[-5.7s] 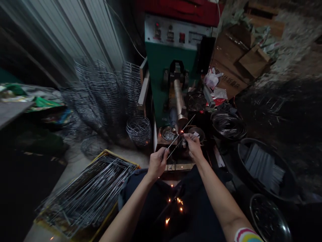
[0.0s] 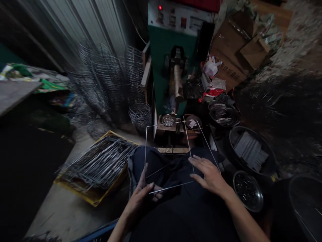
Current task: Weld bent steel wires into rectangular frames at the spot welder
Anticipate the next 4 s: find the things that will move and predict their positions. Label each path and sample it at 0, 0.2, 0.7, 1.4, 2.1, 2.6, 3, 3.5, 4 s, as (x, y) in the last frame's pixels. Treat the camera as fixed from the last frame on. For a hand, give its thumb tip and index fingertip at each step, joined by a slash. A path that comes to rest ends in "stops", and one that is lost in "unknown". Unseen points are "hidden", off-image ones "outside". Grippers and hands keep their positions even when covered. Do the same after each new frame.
rectangular steel wire frame: (179, 153) (180, 155) (177, 154) (181, 152) (181, 147) (177, 118) (171, 101) stops
straight steel wire crossbar: (189, 145) (185, 149) (195, 149) (181, 150) (182, 148) (178, 119) (170, 98) stops
left hand: (155, 182)/(149, 168) (156, 182)/(149, 168) (154, 183)/(145, 168) (156, 184)/(147, 166) (158, 178)/(148, 162) (159, 142)/(153, 130) (154, 118)/(148, 109) stops
right hand: (193, 175)/(189, 160) (188, 178)/(183, 164) (193, 172)/(191, 158) (190, 187)/(180, 170) (190, 181)/(182, 165) (183, 143)/(182, 130) (181, 117)/(183, 109) (179, 114)/(181, 109) (183, 113)/(185, 106)

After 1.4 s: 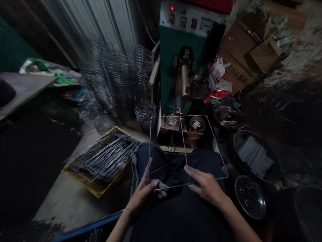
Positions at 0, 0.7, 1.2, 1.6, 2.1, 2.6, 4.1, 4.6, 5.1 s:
rectangular steel wire frame: (185, 151) (185, 146) (182, 118) (177, 100) (174, 100) (176, 98) hidden (190, 134) (188, 132)
straight steel wire crossbar: (185, 149) (186, 147) (183, 118) (177, 98) (173, 97) (175, 97) hidden hidden hidden
left hand: (159, 180)/(150, 162) (161, 174)/(152, 158) (163, 140)/(158, 127) (160, 116)/(154, 107) stops
right hand: (191, 186)/(183, 168) (192, 180)/(185, 163) (187, 143)/(187, 129) (186, 117)/(188, 109) (184, 114)/(186, 108) (188, 113)/(191, 106) (240, 190)/(240, 189) (248, 190)/(248, 187) (247, 163)/(244, 161)

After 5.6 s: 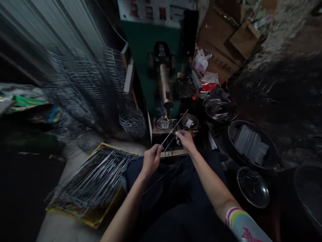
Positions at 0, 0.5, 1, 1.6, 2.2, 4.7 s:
rectangular steel wire frame: (173, 133) (167, 128) (166, 124) (165, 125) (169, 118) hidden
small metal piece: (177, 132) (171, 129) (169, 124) (168, 122) (171, 119) hidden
left hand: (161, 147)/(163, 151) (157, 145)/(159, 149) (155, 142)/(158, 145) (155, 139)/(158, 143) (160, 134)/(162, 137) (150, 158)/(149, 161)
right hand: (175, 132)/(177, 136) (170, 129)/(172, 132) (169, 125)/(171, 128) (168, 123)/(170, 126) (172, 118)/(174, 122) (242, 147)/(243, 148)

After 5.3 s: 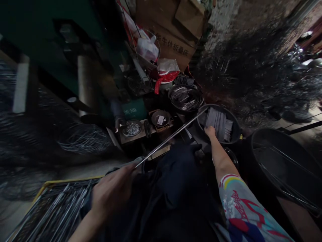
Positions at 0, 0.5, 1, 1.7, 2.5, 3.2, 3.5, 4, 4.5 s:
rectangular steel wire frame: (166, 141) (150, 195) (138, 193) (143, 186) (134, 183) (132, 181) (133, 179) (103, 122) (95, 113)
straight steel wire crossbar: hidden hidden (199, 146) (128, 192) (133, 181) (134, 178) (134, 178) (101, 120) (93, 112)
left hand: (132, 175)/(133, 169) outside/(109, 232) outside/(93, 241) outside/(105, 224) outside/(92, 232) outside/(86, 233) outside/(92, 229) (81, 163)/(74, 149) (69, 151)/(59, 140)
right hand: (204, 129)/(208, 129) (210, 129)/(210, 128) (198, 162)/(196, 143) (145, 232)/(129, 208) (158, 224)/(137, 206) (160, 216)/(136, 201) (158, 216)/(137, 200) (127, 144)/(123, 128) (122, 130)/(119, 117)

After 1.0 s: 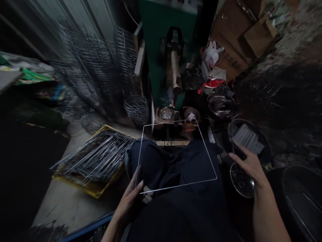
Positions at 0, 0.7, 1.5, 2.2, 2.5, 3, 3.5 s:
rectangular steel wire frame: (175, 155) (180, 152) (179, 145) (179, 142) (179, 142) (171, 98) (168, 91)
straight steel wire crossbar: (233, 143) (171, 149) (178, 143) (180, 141) (180, 141) (171, 96) (167, 89)
left hand: (146, 182)/(139, 169) (155, 176)/(147, 164) (153, 175)/(143, 161) (153, 172)/(142, 159) (155, 173)/(145, 159) (153, 117)/(147, 108) (150, 107)/(142, 100)
right hand: (229, 154)/(231, 140) (175, 180)/(170, 159) (185, 180)/(178, 159) (188, 176)/(180, 155) (187, 175)/(180, 155) (177, 119)/(179, 107) (177, 108)/(178, 99)

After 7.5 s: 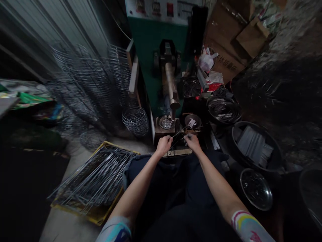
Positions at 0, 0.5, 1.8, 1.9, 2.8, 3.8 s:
rectangular steel wire frame: (178, 135) (175, 132) (169, 129) (169, 129) (174, 120) (174, 128)
small metal piece: (185, 136) (184, 132) (175, 126) (174, 126) (177, 122) hidden
left hand: (172, 138)/(172, 143) (166, 140)/(168, 145) (163, 142)/(166, 145) (162, 141)/(166, 144) (166, 137)/(169, 141) (164, 141)/(164, 145)
right hand: (184, 137)/(184, 139) (185, 131)/(184, 134) (174, 125)/(176, 129) (174, 125)/(176, 128) (178, 121)/(179, 125) (203, 149)/(202, 151)

